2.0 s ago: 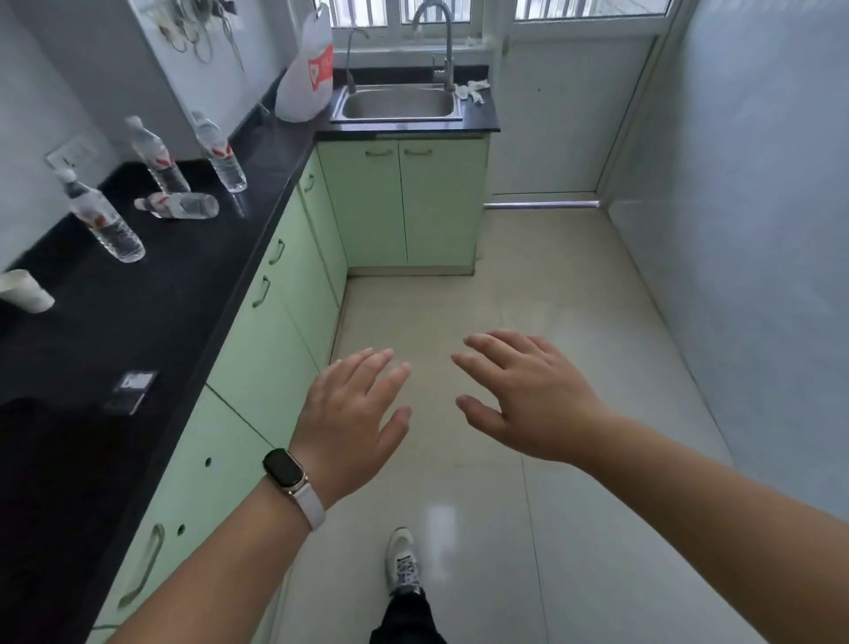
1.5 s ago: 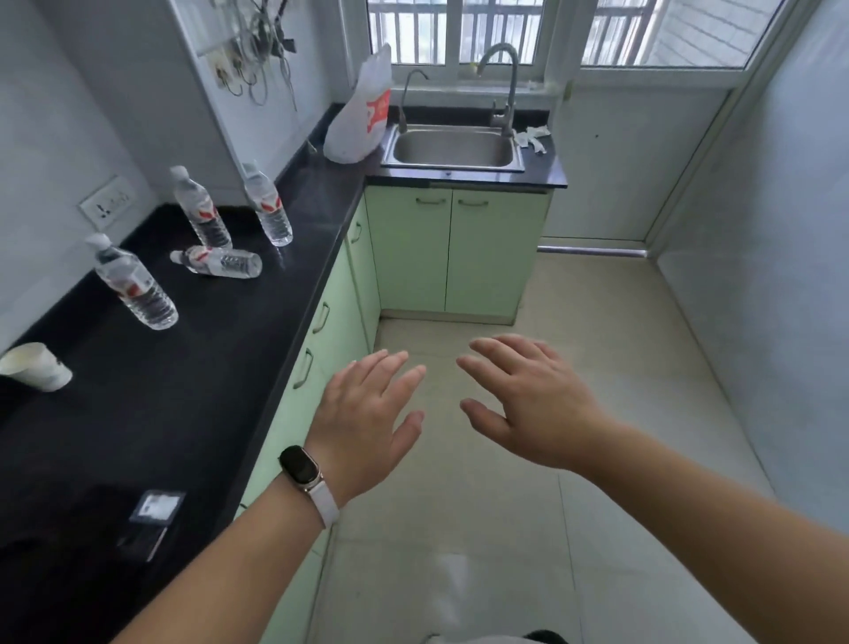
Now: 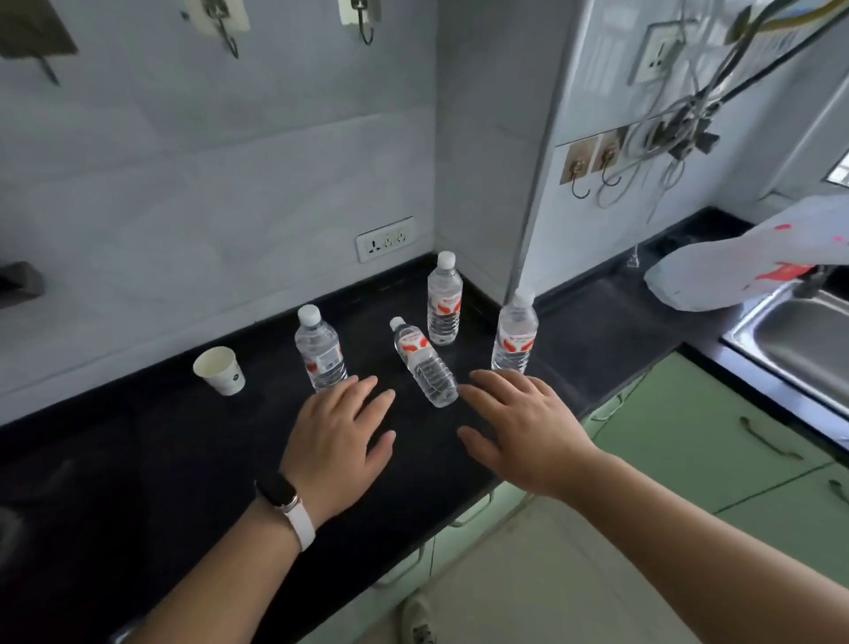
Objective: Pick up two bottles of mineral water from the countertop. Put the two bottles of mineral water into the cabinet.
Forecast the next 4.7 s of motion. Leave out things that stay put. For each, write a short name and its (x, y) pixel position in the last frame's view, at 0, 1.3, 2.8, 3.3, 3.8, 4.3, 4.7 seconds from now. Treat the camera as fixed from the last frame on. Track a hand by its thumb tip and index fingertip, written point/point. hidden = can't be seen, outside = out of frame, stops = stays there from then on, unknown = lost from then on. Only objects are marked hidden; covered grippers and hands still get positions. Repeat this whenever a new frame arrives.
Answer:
white-capped water bottle with red label: (321, 352) (319, 353) (318, 358) (320, 422) outside hidden hidden
white-capped water bottle with red label: (424, 363) (417, 358) (405, 329) (387, 360) (333, 566) hidden hidden
left hand: (386, 432)/(381, 399) (338, 353)/(313, 338) (349, 359)/(320, 341) (364, 407)/(324, 403) outside unknown
right hand: (464, 431)/(466, 394) (400, 359)/(417, 335) (394, 344)/(406, 312) (393, 382)/(387, 338) (350, 620)/(329, 548) unknown

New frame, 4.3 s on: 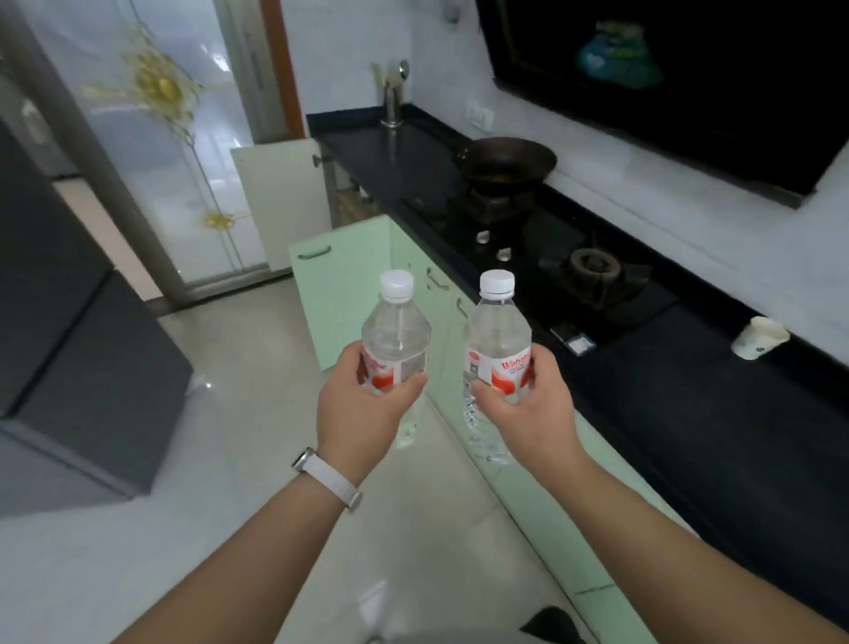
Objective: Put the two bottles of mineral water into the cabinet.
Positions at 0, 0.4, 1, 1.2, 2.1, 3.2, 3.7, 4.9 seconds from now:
white-capped water bottle with red label: (395, 356) (243, 361) (205, 241) (195, 225) (113, 150) (224, 109) (241, 101) (317, 189)
white-capped water bottle with red label: (497, 365) (348, 331) (296, 212) (279, 194) (164, 133) (264, 111) (267, 100) (330, 195)
left hand: (423, 378)/(394, 353) (279, 377)/(245, 357) (231, 259)/(200, 243) (219, 243)/(193, 228) (133, 161)/(119, 153) (232, 127)/(226, 114) (247, 115)/(244, 108) (319, 199)/(322, 192)
right hand: (471, 387)/(502, 354) (341, 359)/(361, 328) (281, 235)/(298, 213) (266, 216)/(282, 196) (168, 159)/(190, 143) (261, 128)/(279, 125) (269, 119)/(284, 115) (329, 207)/(340, 205)

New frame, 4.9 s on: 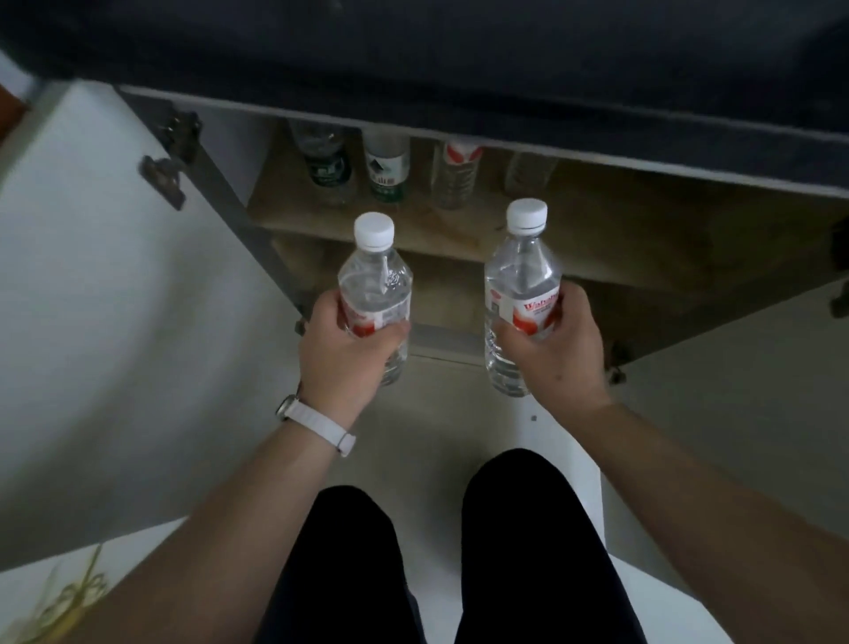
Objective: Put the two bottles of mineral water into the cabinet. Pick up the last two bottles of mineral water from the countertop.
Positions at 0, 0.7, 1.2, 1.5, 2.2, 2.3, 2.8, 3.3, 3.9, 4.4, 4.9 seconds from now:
white-capped water bottle with red label: (375, 300) (424, 206) (431, 178) (432, 174) (433, 188) (433, 188) (433, 188) (433, 188) (433, 188) hidden hidden
white-capped water bottle with red label: (521, 297) (529, 224) (518, 188) (520, 185) (519, 197) (519, 197) (519, 197) (519, 197) (519, 197) hidden hidden
left hand: (407, 325)/(372, 292) (450, 219)/(418, 186) (455, 186)/(421, 158) (457, 186)/(421, 157) (436, 267)/(423, 221) (436, 286)/(426, 238) (438, 315)/(430, 240) unknown
right hand: (494, 326)/(533, 292) (506, 230)/(547, 202) (493, 187)/(535, 158) (491, 197)/(536, 162) (507, 258)/(526, 224) (506, 278)/(521, 245) (621, 304)/(617, 270) unknown

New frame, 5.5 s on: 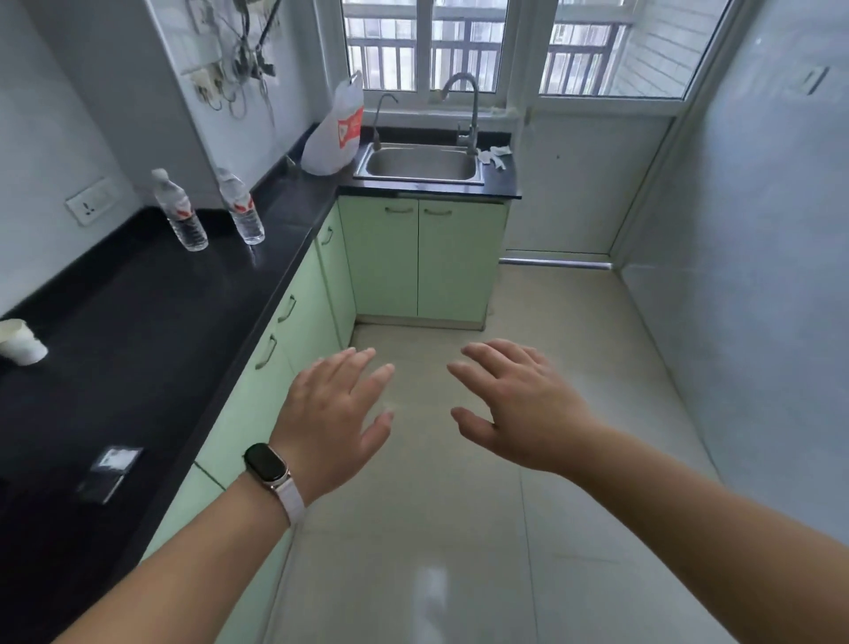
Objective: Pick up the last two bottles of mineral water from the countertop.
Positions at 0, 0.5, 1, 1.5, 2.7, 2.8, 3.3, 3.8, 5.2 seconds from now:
white-capped water bottle with red label: (180, 211) (180, 211) (180, 211) (180, 211) (180, 211) (180, 211) (177, 211) (182, 207) (307, 260)
white-capped water bottle with red label: (240, 207) (240, 207) (240, 207) (240, 207) (240, 207) (240, 207) (240, 207) (237, 204) (287, 216)
left hand: (383, 410)/(377, 374) (379, 304)/(373, 283) (403, 215)/(390, 203) (347, 209)/(334, 202) (210, 216)/(195, 214) (205, 216)/(186, 214) (193, 210)/(164, 209) (196, 203)/(171, 202) (311, 254)/(301, 256)
right hand: (460, 412)/(463, 375) (431, 304)/(435, 283) (440, 215)/(432, 204) (386, 187)/(377, 180) (251, 190)/(249, 180) (248, 191)/(246, 180) (245, 206)/(233, 198) (244, 202)/(232, 199) (308, 214)/(282, 213)

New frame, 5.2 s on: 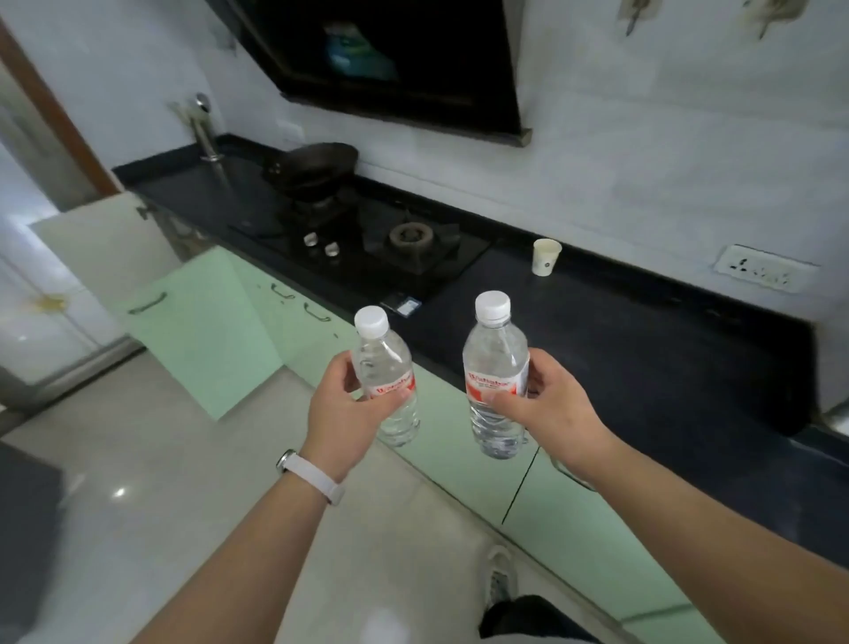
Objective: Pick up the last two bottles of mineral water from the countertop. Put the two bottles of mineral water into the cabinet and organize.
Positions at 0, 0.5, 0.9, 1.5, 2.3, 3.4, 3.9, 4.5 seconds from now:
white-capped water bottle with red label: (386, 377) (295, 361) (253, 338) (119, 385) outside outside outside outside
white-capped water bottle with red label: (496, 376) (398, 331) (351, 292) (223, 310) outside outside outside (41, 204)
left hand: (407, 391)/(379, 362) (319, 367)/(284, 344) (285, 334)/(240, 329) (148, 382)/(100, 374) outside outside outside outside
right hand: (480, 398)/(496, 367) (391, 349)/(395, 323) (352, 303)/(347, 290) (221, 322)/(218, 304) outside outside outside (26, 207)/(45, 203)

